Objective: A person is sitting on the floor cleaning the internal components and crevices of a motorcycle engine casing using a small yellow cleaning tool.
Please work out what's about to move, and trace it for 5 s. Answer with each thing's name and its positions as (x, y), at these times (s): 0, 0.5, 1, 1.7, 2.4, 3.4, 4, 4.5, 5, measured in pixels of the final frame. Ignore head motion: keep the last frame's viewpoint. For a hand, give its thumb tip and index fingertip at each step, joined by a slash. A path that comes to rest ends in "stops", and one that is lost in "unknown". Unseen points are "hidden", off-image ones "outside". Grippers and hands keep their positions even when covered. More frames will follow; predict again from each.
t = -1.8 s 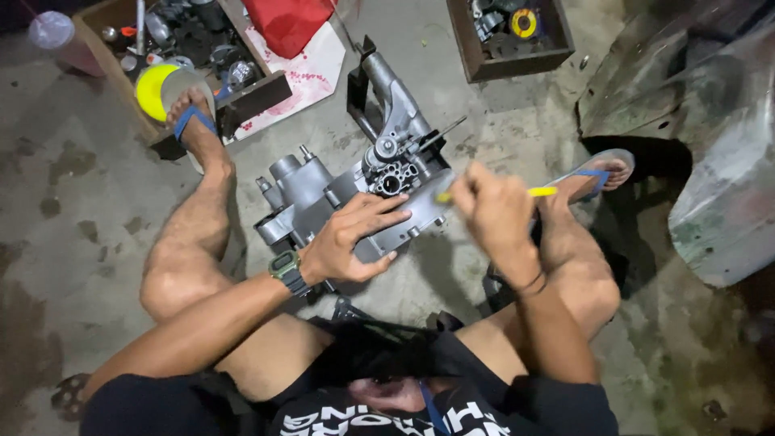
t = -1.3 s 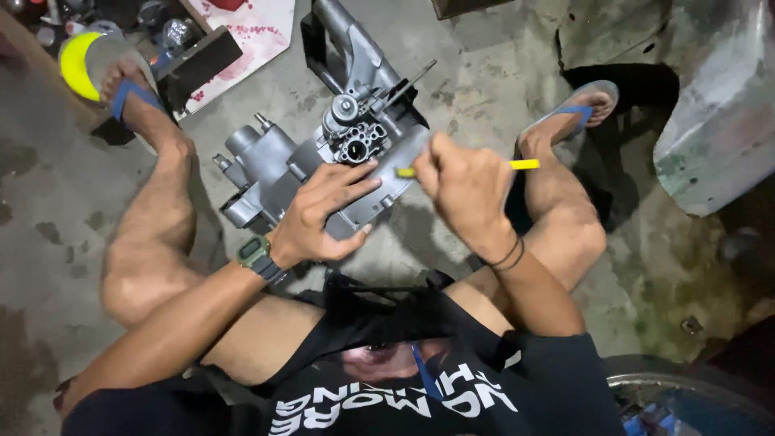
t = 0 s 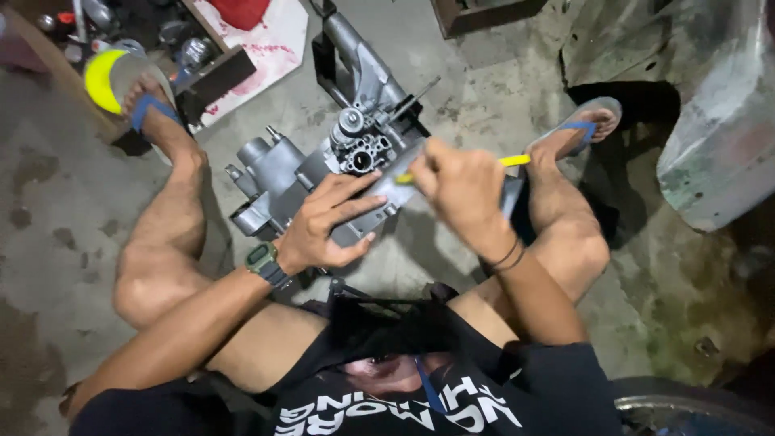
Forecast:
yellow cleaning brush: (464, 170) (485, 158) (494, 144) (466, 173) (480, 156) (472, 169) (459, 183) (485, 155) (481, 153)
right hand: (420, 153)/(442, 172) (438, 140)/(456, 155) (458, 121)/(471, 143) (423, 155)/(444, 175) (440, 137)/(459, 153) (429, 150)/(446, 165) (418, 161)/(437, 187) (441, 135)/(458, 149) (440, 135)/(458, 147)

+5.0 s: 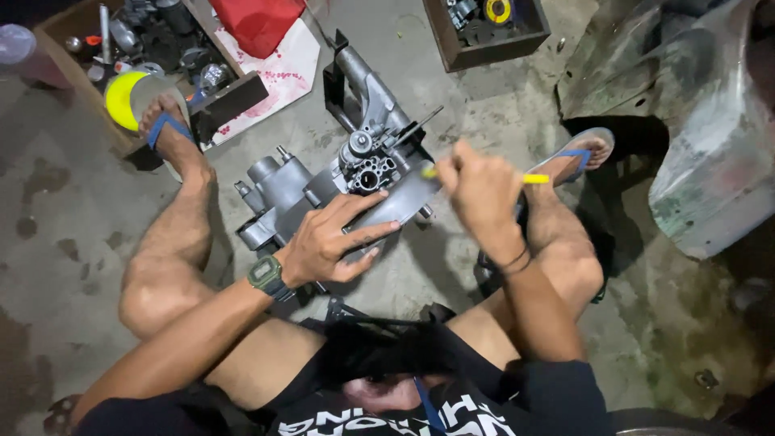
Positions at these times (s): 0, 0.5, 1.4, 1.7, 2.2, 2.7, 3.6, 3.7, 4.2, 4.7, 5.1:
yellow cleaning brush: (486, 176) (465, 197) (465, 200) (466, 199) (478, 187) (494, 173) (503, 186) (469, 214) (501, 174) (474, 177) (482, 159)
left hand: (375, 246)/(395, 224) (381, 246)/(401, 224) (381, 246)/(401, 224) (380, 246)/(401, 224) (377, 247)/(397, 225) (379, 248)/(399, 226) (384, 250)/(403, 226) (382, 251)/(401, 228) (382, 248)/(390, 210) (382, 249)/(387, 205) (383, 248)/(385, 203)
right hand: (447, 157)/(463, 170) (428, 176)/(443, 197) (425, 182)/(442, 202) (426, 181)/(442, 199) (434, 168)/(450, 181) (458, 152)/(477, 170) (464, 161)/(479, 177) (433, 194)/(442, 216) (459, 154)/(478, 167) (418, 179)/(437, 182) (429, 162)/(443, 167)

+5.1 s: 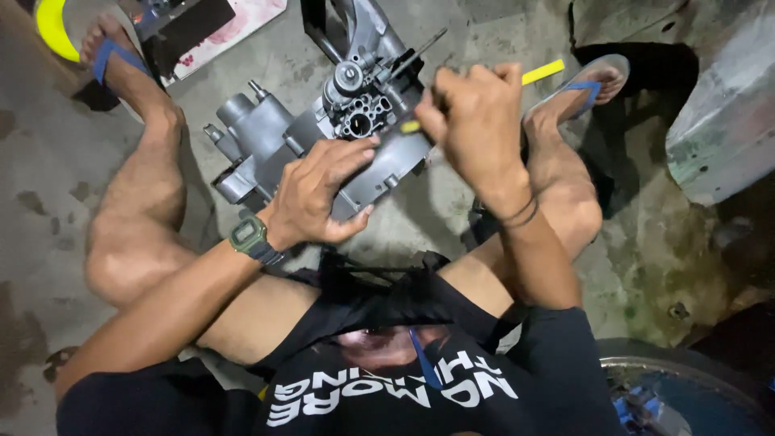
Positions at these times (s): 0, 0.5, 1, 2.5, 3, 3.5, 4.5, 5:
yellow cleaning brush: (483, 97) (444, 113) (443, 117) (433, 131) (478, 106) (441, 127) (437, 194) (452, 204)
left hand: (369, 202)/(371, 150) (375, 205)/(381, 164) (371, 201)/(386, 162) (371, 202)/(379, 157) (370, 204)/(352, 135) (372, 202)/(358, 136) (378, 207)/(368, 144) (379, 199)/(364, 143)
right hand: (421, 101)/(437, 106) (376, 123)/(400, 147) (464, 65)/(485, 87) (442, 107)/(478, 86) (492, 81)/(533, 66) (442, 107)/(474, 85) (441, 178)/(483, 172) (471, 197)/(491, 201)

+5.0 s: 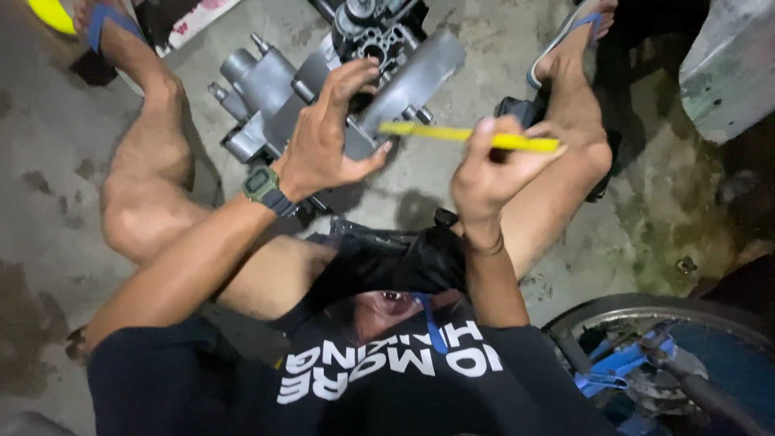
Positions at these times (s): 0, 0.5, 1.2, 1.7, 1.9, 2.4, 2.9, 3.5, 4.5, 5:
yellow cleaning brush: (470, 136) (464, 143) (418, 161) (407, 164) (395, 152) (397, 152) (423, 146) (430, 134) (446, 99) (456, 79)
left hand: (389, 142)/(373, 71) (387, 144)/(375, 70) (382, 142)/(374, 72) (384, 145)/(365, 63) (381, 148)/(355, 74) (377, 148)/(362, 87) (379, 146)/(361, 85) (380, 144)/(365, 89) (387, 147)/(349, 93) (386, 150)/(369, 91)
right hand: (491, 124)/(513, 128) (491, 132)/(520, 136) (436, 176)/(468, 197) (424, 198)/(407, 150) (419, 175)/(402, 127) (409, 178)/(404, 128) (436, 181)/(425, 132) (441, 162)/(435, 122) (444, 93)/(459, 105) (470, 74)/(477, 89)

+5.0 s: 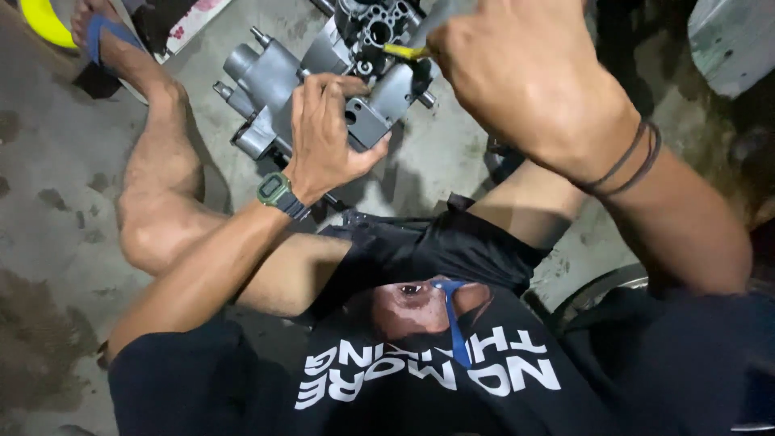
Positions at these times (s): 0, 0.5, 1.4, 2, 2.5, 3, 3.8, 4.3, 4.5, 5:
yellow cleaning brush: (448, 51) (452, 58) (455, 51) (469, 20) outside (455, 21) outside outside (469, 17) outside
left hand: (384, 135)/(361, 75) (385, 130)/(365, 70) (390, 136)/(378, 78) (378, 130)/(374, 77) (369, 125)/(370, 74) (370, 127)/(388, 77) (370, 124)/(394, 85) stops
right hand: (462, 44)/(472, 59) (473, 52)/(460, 38) (469, 20)/(475, 34) outside/(484, 13) outside (435, 12)/(459, 11) outside outside (442, 16)/(469, 21) outside

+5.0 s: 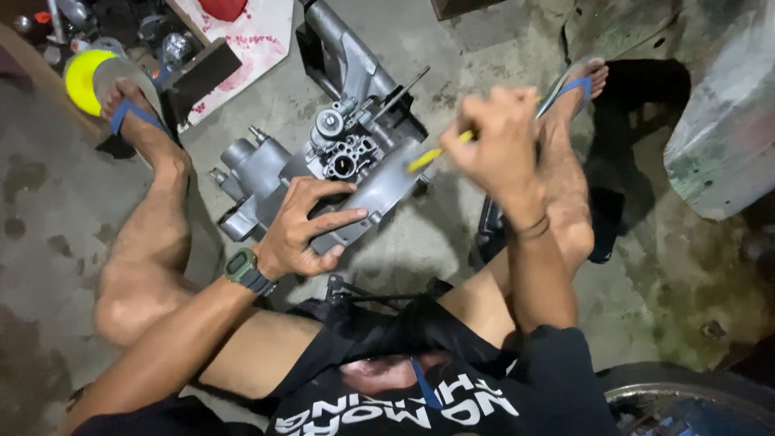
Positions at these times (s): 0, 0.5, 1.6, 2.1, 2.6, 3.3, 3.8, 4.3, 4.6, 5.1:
yellow cleaning brush: (466, 137) (452, 147) (441, 161) (466, 134) (441, 159) (464, 133) (434, 162) (450, 135) (442, 141) (459, 126)
right hand: (450, 128)/(468, 133) (432, 142)/(451, 147) (422, 156)/(442, 160) (457, 125)/(476, 136) (423, 153)/(441, 156) (451, 127)/(469, 133) (415, 155)/(436, 162) (433, 125)/(451, 133) (424, 133)/(441, 139) (445, 118)/(462, 127)

